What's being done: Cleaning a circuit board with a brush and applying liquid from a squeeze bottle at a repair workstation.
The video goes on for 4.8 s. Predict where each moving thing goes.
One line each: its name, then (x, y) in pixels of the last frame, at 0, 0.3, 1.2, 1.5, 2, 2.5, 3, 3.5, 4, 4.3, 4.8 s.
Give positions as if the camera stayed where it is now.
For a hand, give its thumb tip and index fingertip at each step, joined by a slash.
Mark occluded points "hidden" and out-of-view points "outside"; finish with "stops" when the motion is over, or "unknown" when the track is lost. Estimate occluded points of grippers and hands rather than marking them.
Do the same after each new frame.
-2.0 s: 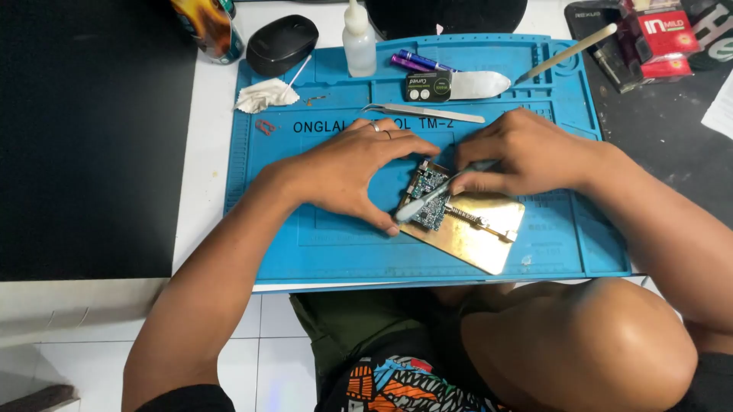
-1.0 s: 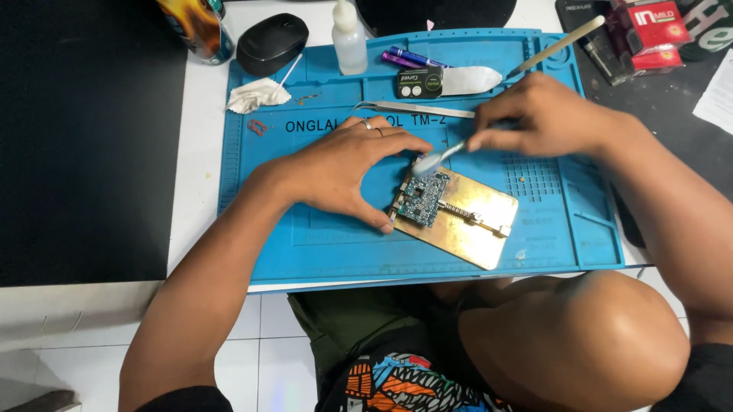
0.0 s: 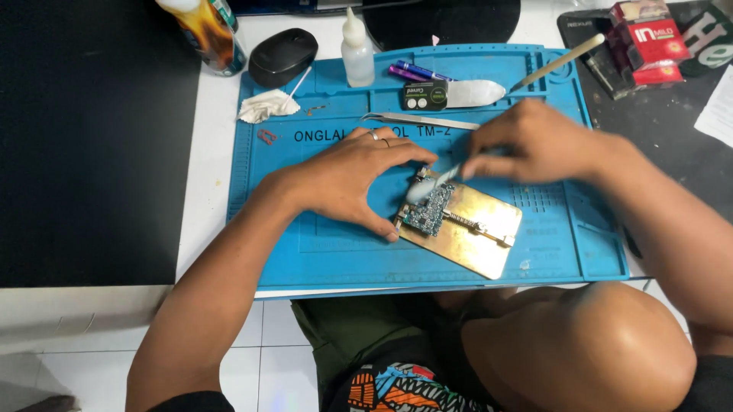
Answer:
pale blue toothbrush: (455, 171) (468, 152) (466, 154) (457, 171) (466, 157) (466, 156) (469, 151) (464, 157) (456, 170) (472, 148) (459, 164)
right hand: (468, 182)/(470, 171) (483, 161)/(484, 149) (481, 164)/(483, 152) (470, 182)/(473, 169) (482, 166)/(484, 157) (481, 166)/(482, 155) (482, 160)/(484, 149) (478, 168)/(480, 158) (467, 182)/(469, 171) (486, 157)/(488, 144) (472, 174)/(478, 167)

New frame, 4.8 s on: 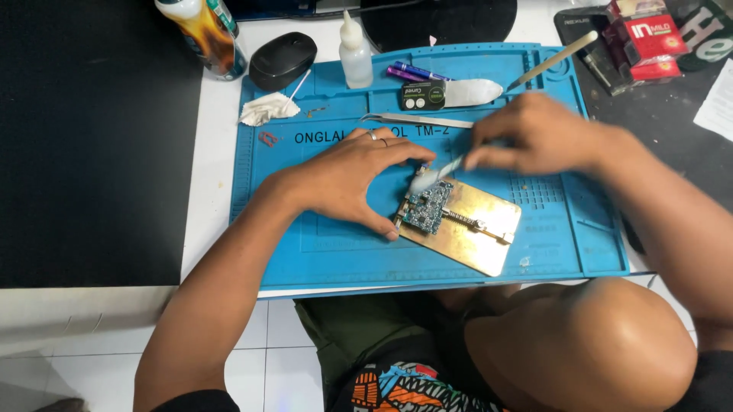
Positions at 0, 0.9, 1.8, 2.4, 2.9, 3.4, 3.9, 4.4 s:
pale blue toothbrush: (457, 162) (449, 181) (445, 188) (460, 165) (471, 149) (461, 158) (450, 180) (446, 187)
left hand: (395, 242)/(435, 159) (396, 244)/(435, 161) (395, 244)/(434, 161) (396, 242)/(431, 177) (396, 241)/(423, 177) stops
right hand: (470, 172)/(476, 165) (461, 192)/(463, 183) (455, 199)/(458, 186) (474, 176)/(473, 162) (486, 158)/(486, 144) (476, 170)/(478, 159) (462, 190)/(464, 178) (455, 198)/(459, 182)

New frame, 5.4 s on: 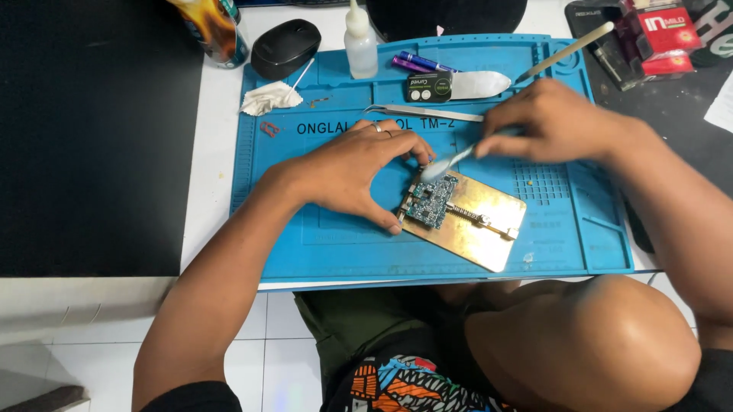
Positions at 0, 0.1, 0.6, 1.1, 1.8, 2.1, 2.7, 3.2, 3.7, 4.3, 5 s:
pale blue toothbrush: (468, 151) (473, 144) (455, 167) (447, 181) (474, 142) (459, 160) (463, 151) (449, 175) (444, 185) (470, 145) (447, 183)
right hand: (483, 163)/(485, 151) (487, 157)/(487, 143) (468, 178)/(471, 165) (456, 193)/(460, 178) (488, 153)/(492, 139) (473, 171)/(472, 156) (476, 163)/(480, 152) (460, 189)/(463, 173) (452, 198)/(457, 182) (485, 156)/(487, 144) (461, 196)/(461, 182)

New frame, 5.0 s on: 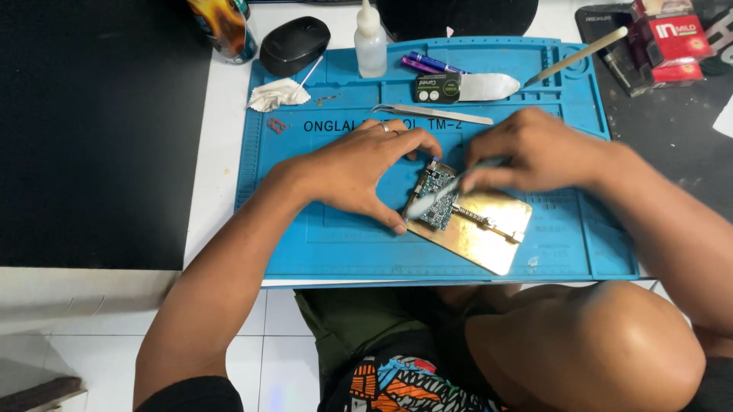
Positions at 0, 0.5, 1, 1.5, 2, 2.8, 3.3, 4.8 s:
pale blue toothbrush: (454, 184) (463, 168) (471, 159) (480, 146) (472, 153) (472, 151) (458, 171) (468, 154)
right hand: (467, 198)/(467, 183) (478, 178)/(475, 165) (485, 172)/(483, 159) (495, 159)/(496, 145) (485, 165)/(485, 155) (486, 164)/(488, 152) (470, 183)/(471, 169) (481, 166)/(484, 155)

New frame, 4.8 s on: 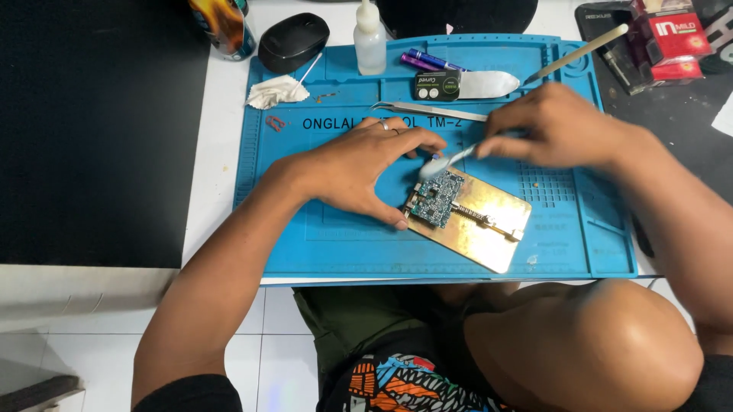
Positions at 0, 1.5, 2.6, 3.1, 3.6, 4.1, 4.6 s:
pale blue toothbrush: (468, 151) (451, 176) (475, 140) (465, 152) (453, 172) (450, 176) (458, 167)
left hand: (407, 233)/(445, 152) (407, 232)/(444, 153) (405, 231)/(443, 150) (406, 233)/(444, 136) stops
right hand: (482, 164)/(485, 153) (460, 187)/(468, 171) (488, 151)/(490, 141) (479, 163)/(480, 154) (463, 188)/(469, 169) (462, 189)/(464, 171) (472, 177)/(473, 160)

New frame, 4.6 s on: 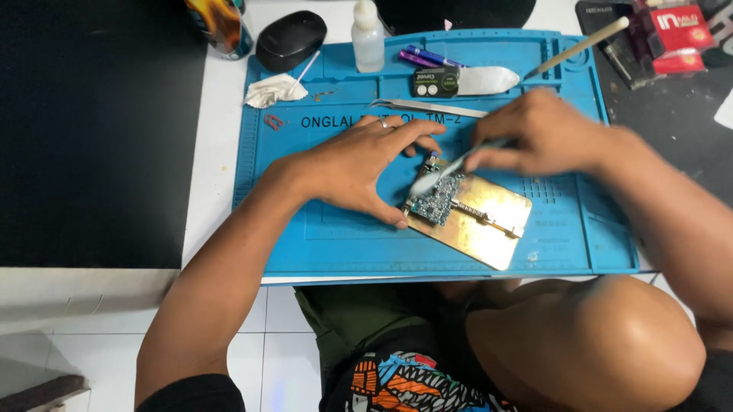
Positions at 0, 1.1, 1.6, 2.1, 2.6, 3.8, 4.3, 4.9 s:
pale blue toothbrush: (457, 164) (451, 174) (453, 165) (467, 143) (467, 142) (467, 149) (454, 168) (459, 160)
left hand: (404, 233)/(446, 132) (406, 232)/(445, 140) (405, 231)/(443, 153) (405, 231)/(444, 134) stops
right hand: (471, 174)/(473, 157) (463, 188)/(468, 170) (466, 175)/(473, 165) (481, 155)/(484, 142) (481, 154)/(487, 141) (482, 159)/(485, 148) (466, 180)/(471, 168) (473, 171)/(476, 158)

